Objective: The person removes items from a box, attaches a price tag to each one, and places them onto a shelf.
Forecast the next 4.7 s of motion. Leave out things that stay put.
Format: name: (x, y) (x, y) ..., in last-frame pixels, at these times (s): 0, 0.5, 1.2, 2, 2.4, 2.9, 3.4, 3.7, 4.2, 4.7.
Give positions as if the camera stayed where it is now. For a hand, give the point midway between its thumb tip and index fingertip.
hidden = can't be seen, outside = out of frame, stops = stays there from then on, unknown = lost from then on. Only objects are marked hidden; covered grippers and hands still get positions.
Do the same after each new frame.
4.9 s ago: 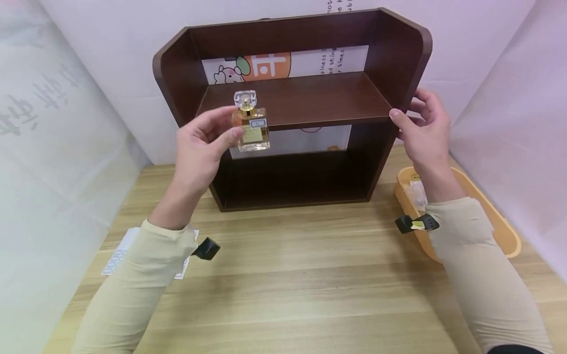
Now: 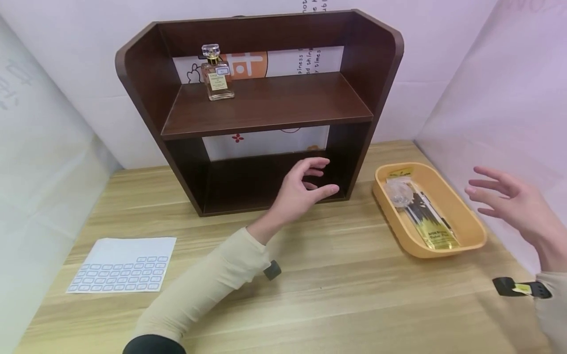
left hand: (340, 175) (368, 188) (410, 186) (417, 184) (411, 188) (407, 191) (409, 195) (410, 197) (411, 195) (418, 191)
right hand: (476, 180) (474, 203) (473, 214) stops

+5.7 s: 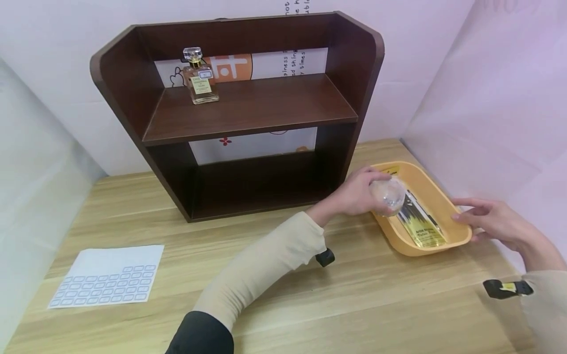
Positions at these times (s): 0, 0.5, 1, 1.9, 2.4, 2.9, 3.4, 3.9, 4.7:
small round clear plastic container: (387, 196) (361, 210) (336, 225) (284, 247) (269, 254) (263, 256) stops
left hand: (399, 195) (374, 210) (347, 225) (297, 245) (282, 251) (275, 254) (274, 254) (269, 252) (176, 244)
right hand: (458, 211) (458, 211) (458, 210) (442, 192) (395, 189) (356, 196) (324, 198) (297, 193) (262, 192)

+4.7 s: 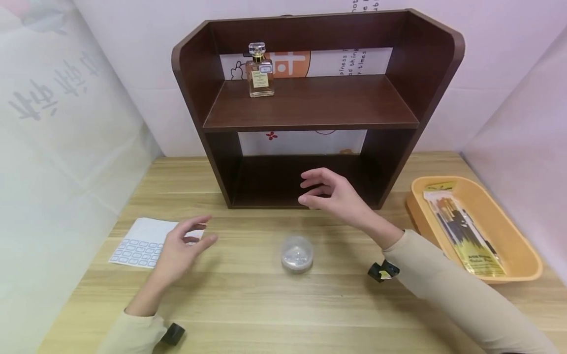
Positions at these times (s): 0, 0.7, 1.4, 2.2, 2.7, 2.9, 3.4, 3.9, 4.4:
sheet of blue-bordered price labels: (155, 244) (155, 244) (161, 246) (165, 245) (177, 240) (184, 238) (200, 230) (213, 225) (223, 227)
left hand: (219, 227) (163, 235) (151, 240) (155, 239) (167, 226) (177, 222) (207, 220) (207, 208) (210, 207)
right hand: (306, 190) (271, 195) (248, 204) (232, 213) (230, 214) (227, 215) (222, 200) (233, 200) (244, 195)

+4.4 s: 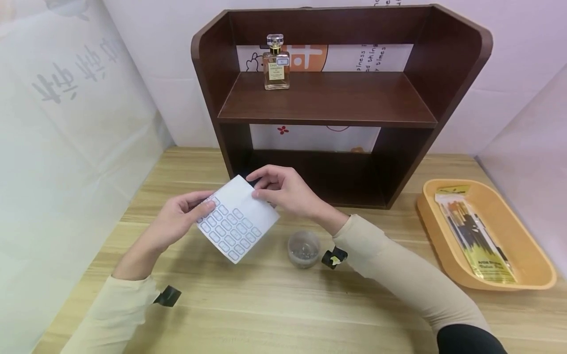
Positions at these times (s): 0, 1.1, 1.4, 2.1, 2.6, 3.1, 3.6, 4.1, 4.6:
sheet of blue-bordered price labels: (236, 218) (235, 216) (239, 218) (244, 229) (244, 230) (249, 229) (248, 225) (247, 225) (244, 223)
left hand: (221, 199) (239, 213) (243, 215) (241, 217) (239, 216) (243, 220) (242, 217) stops
right hand: (255, 188) (254, 185) (246, 203) (249, 208) (249, 205) (250, 201) (252, 205) stops

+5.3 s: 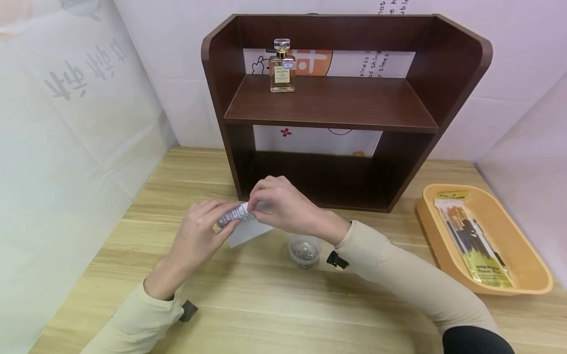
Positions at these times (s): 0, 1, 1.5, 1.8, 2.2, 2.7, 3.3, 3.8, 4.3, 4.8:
sheet of blue-bordered price labels: (242, 222) (238, 218) (231, 211) (209, 207) (161, 197) (173, 218) (175, 222) (172, 218) (181, 224) (178, 223)
small price tag sticker: (249, 209) (248, 207) (256, 210) (274, 210) (300, 213) (305, 222) (310, 226) (308, 224) (309, 223) (311, 230)
left hand: (244, 214) (242, 213) (230, 211) (206, 208) (157, 202) (170, 218) (180, 224) (180, 227) (182, 226) (208, 219)
right hand: (258, 212) (254, 210) (263, 212) (282, 210) (309, 214) (314, 223) (319, 226) (317, 225) (317, 223) (320, 230)

